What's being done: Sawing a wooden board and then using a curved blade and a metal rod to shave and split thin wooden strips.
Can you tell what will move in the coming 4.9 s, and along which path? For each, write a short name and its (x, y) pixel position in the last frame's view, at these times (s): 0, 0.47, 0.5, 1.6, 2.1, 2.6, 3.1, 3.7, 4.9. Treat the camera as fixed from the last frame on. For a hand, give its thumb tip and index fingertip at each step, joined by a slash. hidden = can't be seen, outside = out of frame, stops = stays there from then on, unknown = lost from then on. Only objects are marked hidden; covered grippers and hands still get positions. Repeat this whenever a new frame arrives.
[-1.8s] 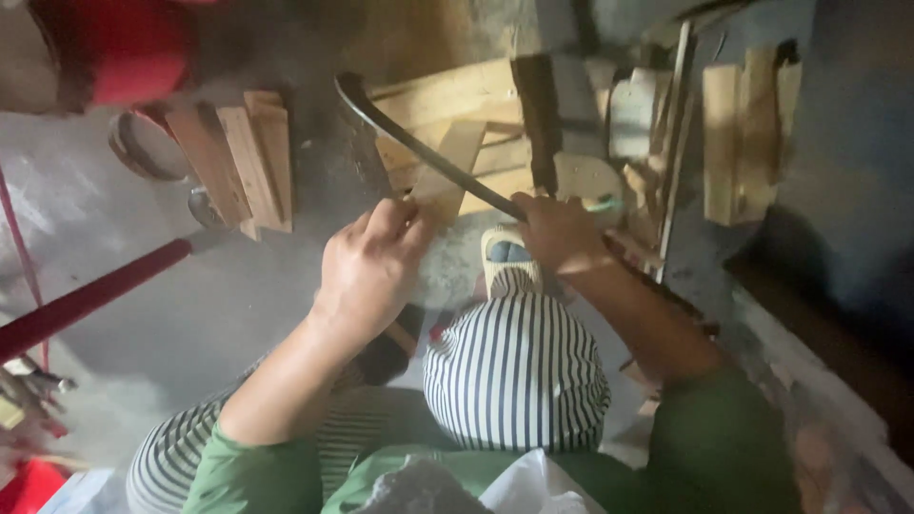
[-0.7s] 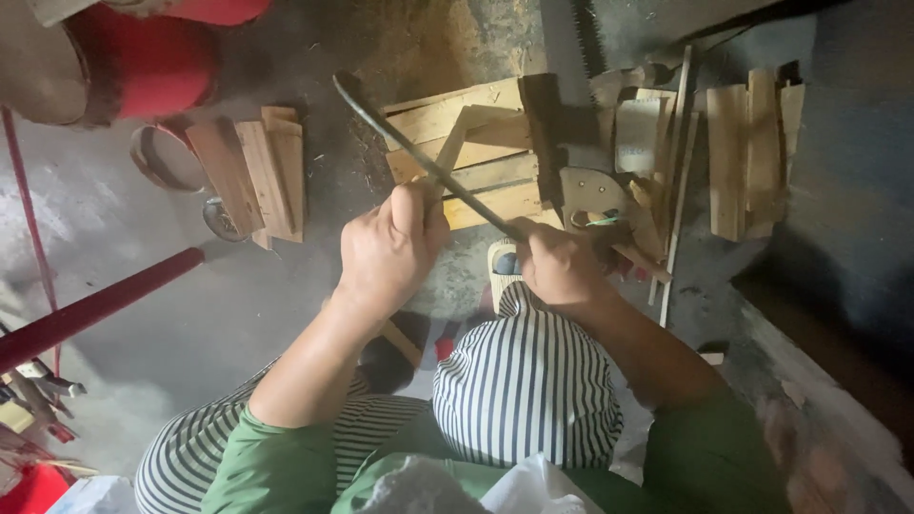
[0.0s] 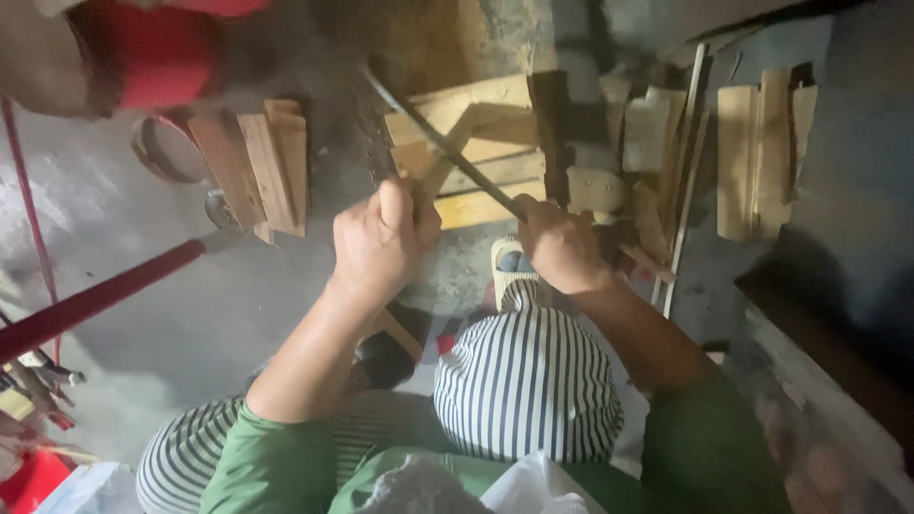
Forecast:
curved sickle blade: (450, 153) (470, 137) (476, 133) (483, 132) (562, 136) (525, 145) (532, 169) (517, 161) (437, 235)
tapered light wooden board: (441, 160) (433, 165) (434, 162) (430, 153) (454, 178) (511, 199) (423, 123) (430, 139) (524, 150)
left hand: (424, 203)/(407, 198) (413, 198)/(397, 192) (414, 198)/(396, 191) (399, 189)/(384, 171) (304, 154)/(327, 123) (350, 148)/(376, 125) (419, 207)/(416, 201) (427, 210)/(415, 205) (448, 195)/(471, 192)
right hand: (530, 222)/(518, 213) (535, 194)/(520, 181) (535, 194)/(521, 180) (537, 195)/(538, 189) (585, 218)/(606, 207) (575, 229)/(585, 217) (570, 242)/(582, 235) (537, 207)/(559, 196) (472, 288)/(487, 310)

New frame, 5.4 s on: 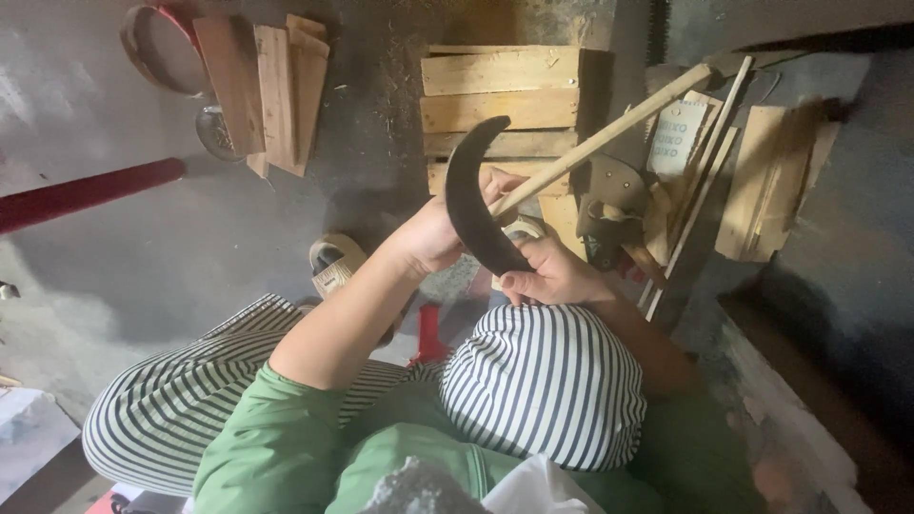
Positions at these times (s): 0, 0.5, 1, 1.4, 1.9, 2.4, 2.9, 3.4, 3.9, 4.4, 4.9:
curved sickle blade: (471, 214) (467, 215) (522, 189) (553, 169) (585, 148) (506, 191) (535, 168) (557, 164) (711, 123) (614, 169) (542, 188)
tapered light wooden board: (600, 138) (592, 130) (534, 185) (532, 190) (513, 195) (514, 212) (502, 220) (483, 218) (480, 217) (532, 114) (562, 94)
left hand: (497, 177)/(519, 182) (498, 187)/(513, 187) (449, 222)/(473, 219) (448, 218)/(470, 219) (436, 218)/(459, 208) (426, 216)/(450, 211) (409, 208)/(449, 231) (415, 266)/(470, 220) (409, 253)/(460, 217) (500, 169)/(510, 147) (527, 155)/(540, 86)
right hand: (497, 279)/(519, 301) (495, 283)/(520, 299) (526, 260)/(545, 287) (544, 250)/(562, 277) (558, 226)/(579, 249) (522, 261)/(548, 270) (539, 243)/(549, 253) (556, 247)/(581, 256) (648, 208)/(631, 249) (598, 273)/(572, 269) (554, 267)/(538, 283)

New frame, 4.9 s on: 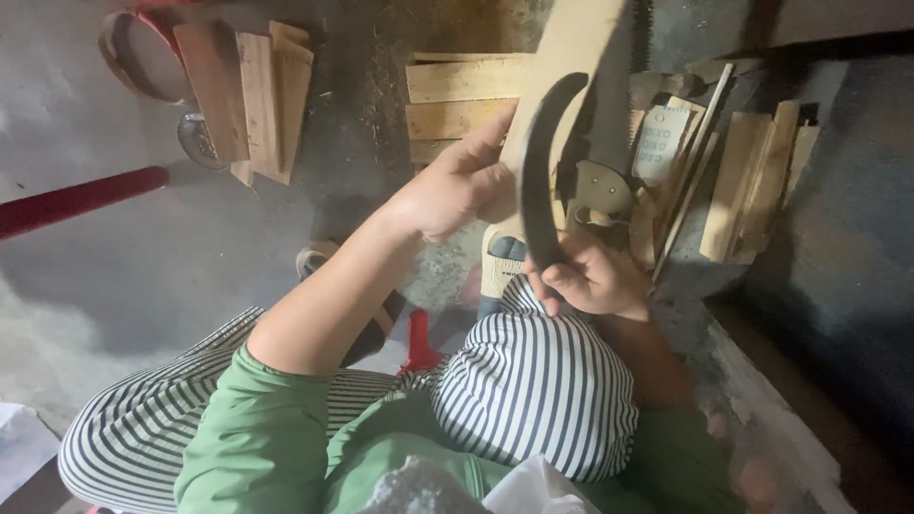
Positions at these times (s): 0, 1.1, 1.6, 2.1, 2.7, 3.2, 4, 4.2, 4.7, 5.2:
curved sickle blade: (534, 193) (502, 202) (520, 189) (505, 193) (501, 197) (581, 164) (547, 178) (589, 160) (643, 152) (633, 178)
tapered light wooden board: (554, 100) (622, 107) (624, 129) (620, 121) (620, 138) (483, 202) (495, 206) (499, 196) (481, 212) (506, 197)
left hand: (520, 160)/(532, 92) (542, 170)/(530, 185) (520, 157)/(519, 192) (519, 167)/(518, 201) (513, 180)/(512, 212) (395, 218)/(416, 214) (405, 222)/(418, 220) (413, 220)/(427, 213) (381, 227)/(403, 210) (412, 219)/(431, 194)
right hand: (546, 271)/(529, 286) (512, 285)/(523, 307) (517, 274)/(527, 295) (509, 274)/(522, 299) (508, 280)/(520, 301) (556, 246)/(556, 274) (546, 235)/(562, 258) (565, 237)/(573, 260) (608, 242)/(609, 228) (624, 289)/(605, 184)

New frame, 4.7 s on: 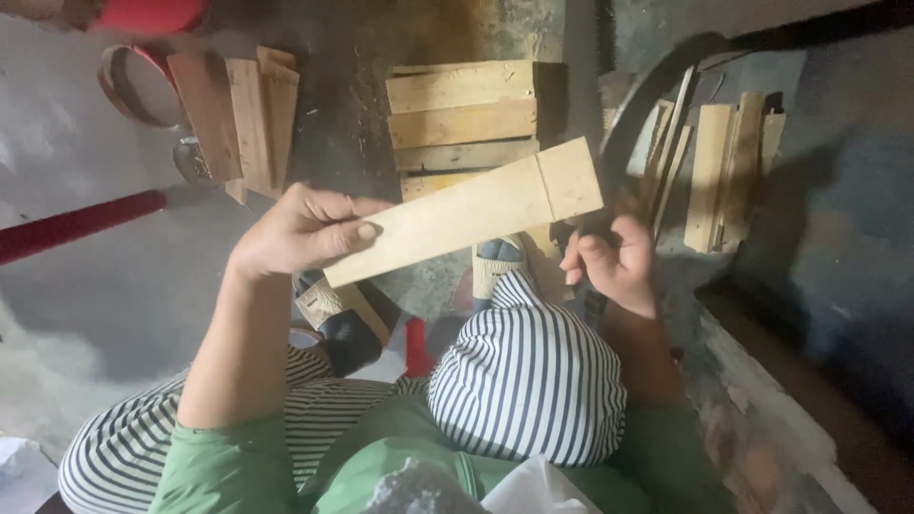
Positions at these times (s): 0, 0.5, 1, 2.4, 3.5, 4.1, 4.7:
curved sickle blade: (618, 147) (608, 172) (669, 160) (464, 168) (480, 159) (529, 125) (493, 143)
tapered light wooden board: (464, 214) (488, 198) (533, 194) (573, 105) (547, 131) (517, 152) (516, 155)
left hand: (366, 235)/(387, 217) (396, 225)/(414, 199) (406, 159)/(468, 196) (493, 137)/(521, 144) (469, 166)/(483, 192) (448, 176)/(467, 191) (437, 179)/(450, 202)
right hand: (591, 238)/(591, 223) (606, 281)/(581, 180) (655, 265)/(658, 161) (484, 246)/(494, 246) (477, 238)/(496, 239) (517, 212)/(543, 230) (503, 228)/(548, 234)

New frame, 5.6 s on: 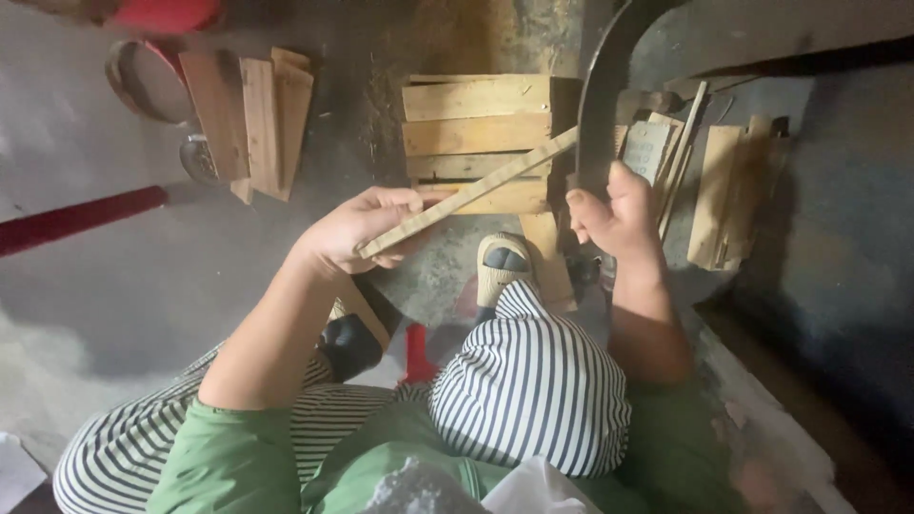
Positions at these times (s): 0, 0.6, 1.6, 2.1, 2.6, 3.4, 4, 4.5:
curved sickle blade: (597, 114) (487, 173) (491, 171) (479, 194) (581, 152) (566, 158) (472, 208) (460, 215)
tapered light wooden board: (488, 183) (538, 164) (548, 165) (538, 181) (535, 165) (538, 113) (580, 108) (570, 125)
left hand: (421, 201)/(436, 214) (460, 193)/(480, 196) (474, 194)/(481, 210) (468, 194)/(473, 222) (471, 203)/(485, 166) (479, 212)/(502, 134) (503, 168)/(518, 131) (498, 178)/(507, 141)
right hand: (567, 188)/(583, 202) (503, 236)/(532, 243) (493, 263)/(530, 266) (508, 254)/(544, 260) (557, 226)/(579, 249) (553, 239)/(568, 267) (503, 286)/(508, 272) (492, 290)/(493, 278)

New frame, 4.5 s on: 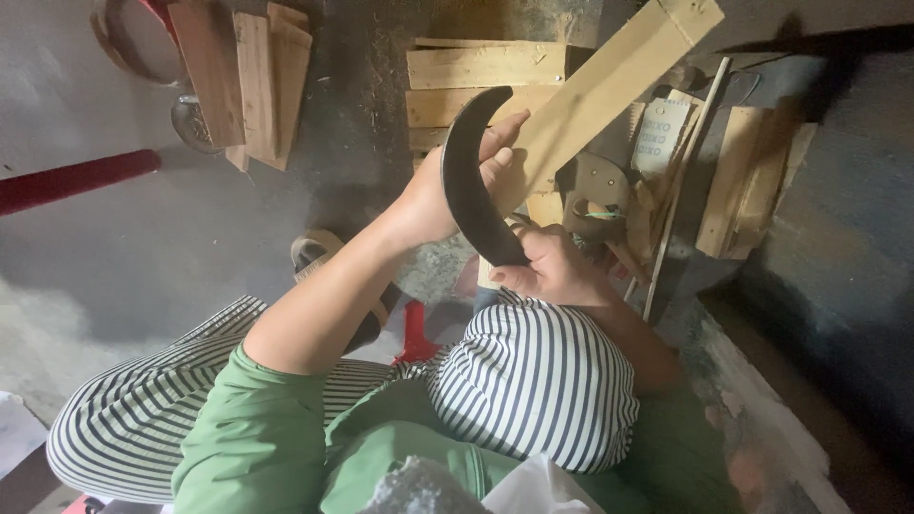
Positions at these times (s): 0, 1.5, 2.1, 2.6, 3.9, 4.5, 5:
curved sickle blade: (467, 196) (501, 171) (508, 167) (497, 184) (454, 196) (510, 158) (511, 144)
tapered light wooden board: (593, 103) (571, 123) (580, 127) (562, 142) (524, 150) (551, 118) (555, 115)
left hand: (512, 159)/(522, 118) (476, 170)/(490, 182) (486, 184)/(505, 174) (465, 215)/(482, 179) (428, 225)/(447, 200) (456, 202)/(470, 147) (466, 197)/(478, 143)
right hand: (497, 275)/(499, 263) (500, 252)/(540, 259) (509, 256)/(547, 258) (495, 269)/(528, 262) (501, 259)/(528, 237) (500, 266)/(560, 164) (496, 247)/(535, 179)

